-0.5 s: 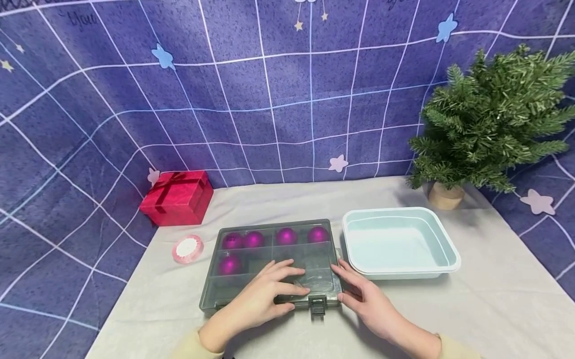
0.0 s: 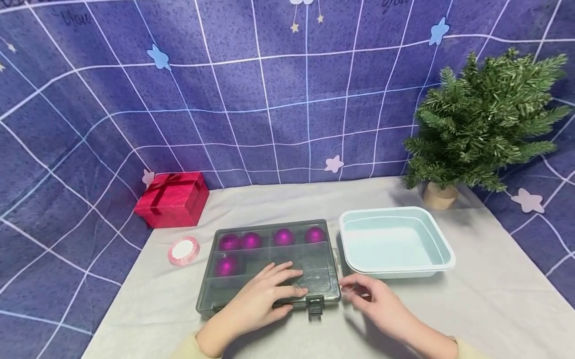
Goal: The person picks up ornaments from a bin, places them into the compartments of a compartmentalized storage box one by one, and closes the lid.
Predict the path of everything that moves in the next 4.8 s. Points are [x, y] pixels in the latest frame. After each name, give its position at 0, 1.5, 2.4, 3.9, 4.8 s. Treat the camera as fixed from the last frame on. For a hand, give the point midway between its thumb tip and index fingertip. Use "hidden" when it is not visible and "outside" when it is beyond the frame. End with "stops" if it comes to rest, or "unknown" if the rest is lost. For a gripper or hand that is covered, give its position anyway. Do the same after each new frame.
left hand: [293, 301] [294, 301] [294, 301] [294, 301] [201, 280]
right hand: [334, 291] [315, 325] [309, 298] stops

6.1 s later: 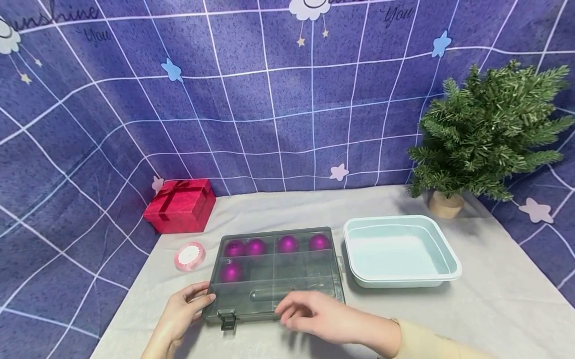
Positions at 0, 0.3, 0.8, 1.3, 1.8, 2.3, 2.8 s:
right hand: [275, 321] [243, 340] [231, 340] [231, 334] [215, 338] [220, 320] [220, 315]

